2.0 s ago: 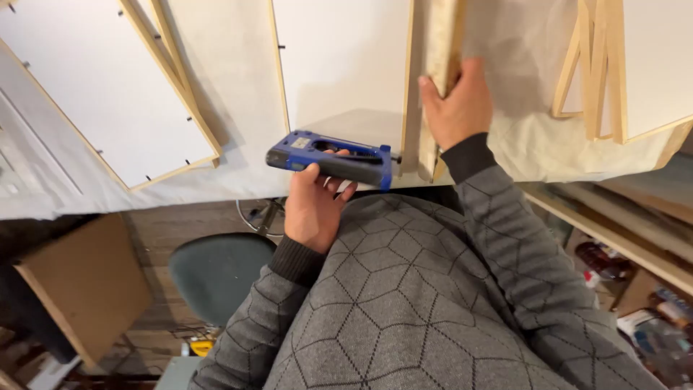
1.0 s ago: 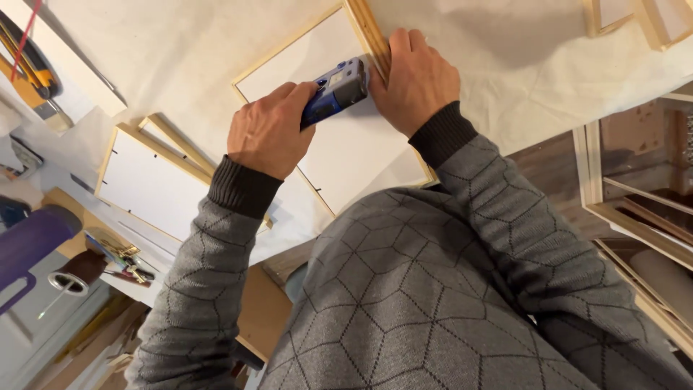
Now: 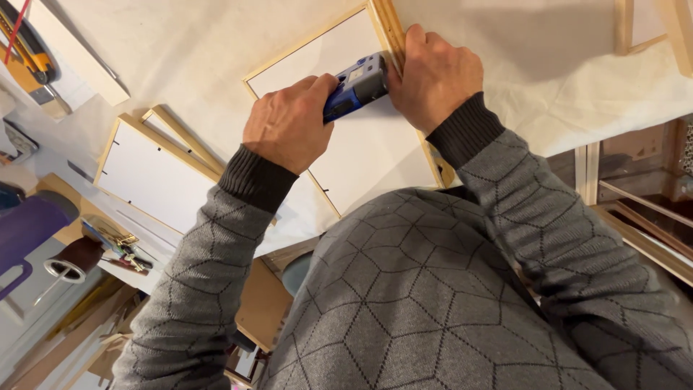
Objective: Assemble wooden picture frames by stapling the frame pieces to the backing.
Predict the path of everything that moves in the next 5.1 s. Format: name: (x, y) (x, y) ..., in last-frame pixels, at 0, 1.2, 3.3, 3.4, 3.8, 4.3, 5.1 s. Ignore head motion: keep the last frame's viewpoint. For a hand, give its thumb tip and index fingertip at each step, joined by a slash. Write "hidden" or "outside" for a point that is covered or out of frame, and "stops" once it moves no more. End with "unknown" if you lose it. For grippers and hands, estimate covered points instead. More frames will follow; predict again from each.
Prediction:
blue staple gun: (346, 92) (374, 179) (366, 185) (362, 181) (357, 154) (361, 144) (336, 116)
long wooden block: (409, 81) (425, 110) hidden outside (282, 35) (291, 22) (320, 16)
left hand: (324, 110)/(330, 89) (360, 196)/(358, 177) (378, 218)/(355, 192) (375, 215)/(355, 196) (385, 200)/(354, 152) (289, 83)/(249, 24) (297, 53)/(292, 22)
right hand: (390, 65)/(416, 52) (426, 159)/(451, 143) unknown

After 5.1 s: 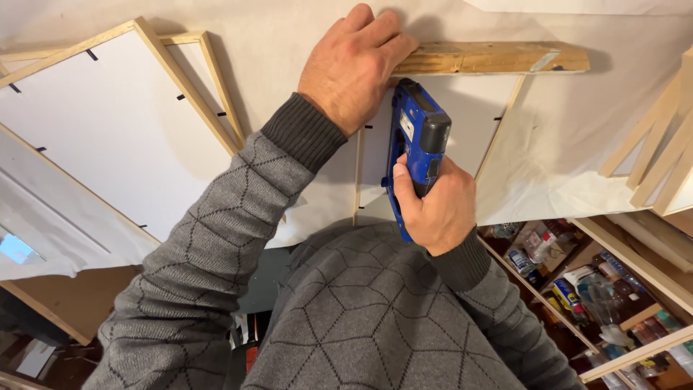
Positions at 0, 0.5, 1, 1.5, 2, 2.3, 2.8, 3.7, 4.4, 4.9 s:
blue staple gun: (415, 149) (412, 143) (483, 175) (487, 147) (492, 138) (495, 138) (525, 157) (519, 185) (447, 192) (389, 182)
long wooden block: (460, 58) (456, 53) (484, 51) (485, 55) (486, 55) (487, 52) (512, 52) (349, 252) (368, 228) (371, 238)
left hand: (388, 65)/(410, 38) (388, 60)/(406, 37) (440, 73)/(461, 25) (472, 68)/(495, 42) (481, 57)/(496, 41) (482, 57)/(498, 41) (489, 49)/(515, 26) (352, 234)/(328, 228) (368, 228)/(342, 208) (361, 227)/(358, 218)
right hand: (399, 167)/(405, 161) (398, 162)/(407, 171) (474, 189)/(477, 180) (481, 167)/(486, 160) (484, 157)/(487, 153) (486, 155)/(489, 155) (525, 177)/(516, 168) (513, 214)/(506, 198) (453, 224)/(451, 194) (401, 200)/(390, 174)

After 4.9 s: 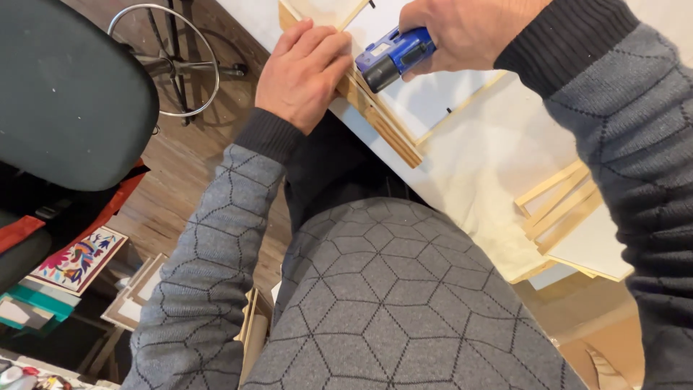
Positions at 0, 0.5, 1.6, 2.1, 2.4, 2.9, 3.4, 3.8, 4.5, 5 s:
blue staple gun: (403, 54) (404, 51) (429, 91) (423, 93) (424, 90) (523, 137) (500, 190) (487, 158) stops
long wooden block: (349, 87) (354, 84) (342, 71) (339, 72) (341, 69) (355, 97) outside outside outside outside
wooden picture frame with white backing: (444, 43) (444, 43) (444, 43) (444, 43) (444, 43) (444, 43) (444, 43) (444, 43) outside outside
left hand: (336, 75)/(344, 60) (341, 69)/(347, 57) (373, 105)/(381, 87) (373, 106)/(380, 92) (375, 105)/(380, 94) (367, 112)/(376, 99) outside outside outside outside
right hand: (408, 75)/(425, 36) (410, 66)/(420, 32) (443, 101)/(462, 73) (442, 105)/(455, 76) (443, 102)/(458, 73) (498, 158)/(514, 151) (509, 181)/(494, 183) (454, 105)/(494, 97) outside outside

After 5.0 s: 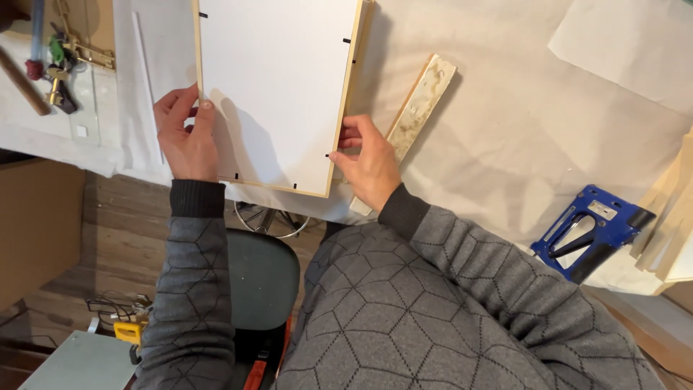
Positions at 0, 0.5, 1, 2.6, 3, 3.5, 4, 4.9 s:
blue staple gun: (591, 233) (591, 233) (591, 233) (591, 233) (591, 233) (591, 233) (591, 233) (602, 186)
long wooden block: (403, 132) (403, 132) (403, 132) (403, 132) (403, 132) (403, 132) (423, 131) (451, 145)
wooden picture frame with white backing: (276, 76) (274, 74) (315, 129) stops
wooden picture frame with white backing: (684, 244) (684, 244) (684, 244) outside (551, 158) (492, 153) (500, 157) (500, 157)
left hand: (208, 105)/(201, 86) (205, 99)/(199, 82) (255, 93)/(250, 77) unknown
right hand: (331, 156)/(341, 125) (335, 155)/(340, 125) (522, 182)/(522, 171) outside (625, 99)/(621, 98) (560, 89)/(534, 72) (654, 213)/outside (586, 194)/(606, 174)

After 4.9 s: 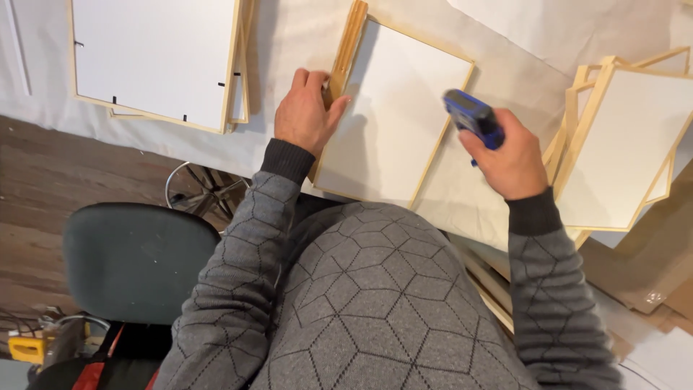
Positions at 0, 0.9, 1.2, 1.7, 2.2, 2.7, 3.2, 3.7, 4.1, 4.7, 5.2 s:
blue staple gun: (476, 122) (377, 71) (377, 70) (381, 73) (364, 157) (366, 156) (366, 155) (378, 162) (378, 162) (345, 163) (405, 88)
long wooden block: (336, 87) (328, 66) (329, 66) (327, 76) (327, 99) (328, 100) (330, 94) (309, 78) (553, 85) (472, 108) (469, 120)
left hand: (345, 98)/(324, 76) (344, 77)/(326, 33) (344, 77)/(326, 33) (337, 100)/(322, 58) (330, 155)/(315, 114) (331, 153)/(317, 116) (331, 149)/(318, 116) (313, 129)/(303, 109) (397, 192)/(389, 197) (386, 163)/(385, 155) (434, 103)/(436, 81)
right hand: (465, 134)/(483, 114) (369, 82)/(378, 61) (370, 80)/(377, 61) (373, 89)/(379, 66) (353, 167)/(354, 145) (354, 166)/(356, 143) (358, 165)/(361, 144) (361, 142)/(371, 100) (563, 70)/(567, 50) (440, 122)/(469, 121) (452, 99)/(476, 102)

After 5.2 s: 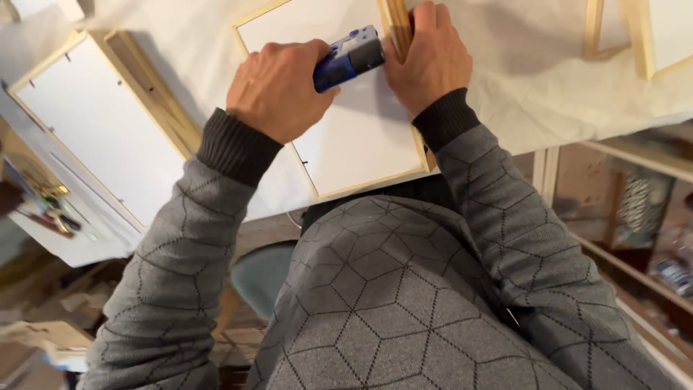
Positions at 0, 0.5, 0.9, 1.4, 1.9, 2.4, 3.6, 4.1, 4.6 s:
blue staple gun: (343, 62) (342, 69) (346, 72) (349, 71) (342, 85) (373, 169) (374, 156) (366, 181) (374, 155)
long wooden block: (407, 60) (414, 63) (412, 63) (412, 66) (409, 73) (425, 97) (427, 99) (364, 72) (281, 36)
left hand: (331, 89)/(324, 61) (342, 83)/(336, 61) (347, 83)/(341, 66) (341, 81)/(336, 72) (335, 102)/(335, 90) (373, 186)/(368, 169) (373, 177)/(365, 161) (370, 233)/(361, 217) (365, 209)/(344, 173)
right hand: (387, 41)/(415, 24) (390, 49)/(418, 32) (393, 55)/(417, 37) (394, 55)/(418, 31) (395, 85)/(419, 62) (422, 144)/(442, 131) (419, 144)/(440, 135) unknown

